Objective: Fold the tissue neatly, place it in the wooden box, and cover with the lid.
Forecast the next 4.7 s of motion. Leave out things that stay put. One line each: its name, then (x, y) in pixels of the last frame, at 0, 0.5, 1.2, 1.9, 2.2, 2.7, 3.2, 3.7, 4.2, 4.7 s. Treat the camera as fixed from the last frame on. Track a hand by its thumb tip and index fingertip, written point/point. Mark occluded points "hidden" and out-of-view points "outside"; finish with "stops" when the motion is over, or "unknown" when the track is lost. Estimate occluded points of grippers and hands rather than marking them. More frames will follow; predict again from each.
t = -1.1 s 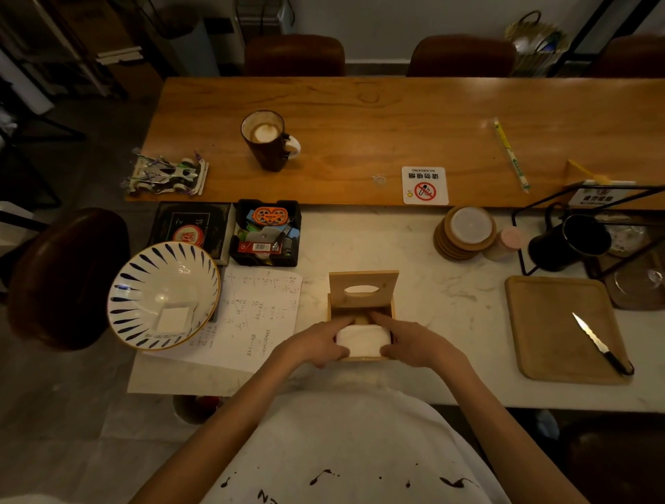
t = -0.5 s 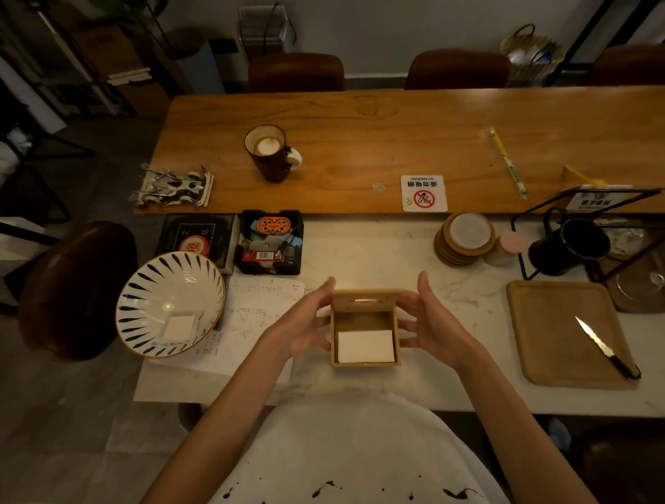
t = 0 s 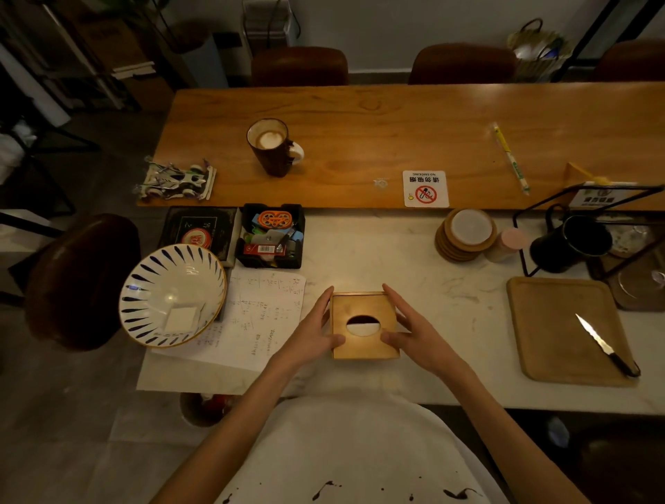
folded white tissue: (364, 329) (352, 328) (350, 327) (352, 328) (355, 328) (359, 324) stops
left hand: (347, 340)/(331, 288) (345, 340)/(331, 287) (345, 340)/(331, 287) (345, 340)/(331, 288) (345, 340)/(331, 288) (346, 339)/(331, 287) (355, 324)/(351, 321) (352, 316)/(349, 316) stops
right hand: (383, 335)/(385, 286) (358, 325)/(353, 321) (356, 325)/(360, 324) (360, 321)/(362, 321) (372, 329)/(370, 329) (366, 316)/(371, 313) (376, 319)/(376, 318) stops

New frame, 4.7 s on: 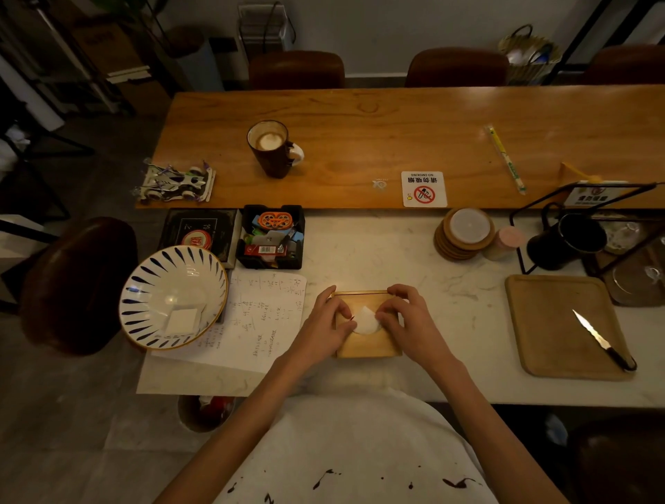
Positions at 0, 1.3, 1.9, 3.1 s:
wooden tissue box with hinged lid: (367, 324) (367, 235) (374, 228) (373, 225)
folded white tissue: (366, 321) (366, 231) (374, 222) (372, 221)
left hand: (355, 320)/(351, 314) (372, 248)/(341, 218) (377, 253)/(349, 204) (373, 250)/(342, 220)
right hand: (381, 314)/(378, 312) (399, 217)/(378, 221) (394, 231)/(395, 213) (385, 250)/(403, 225)

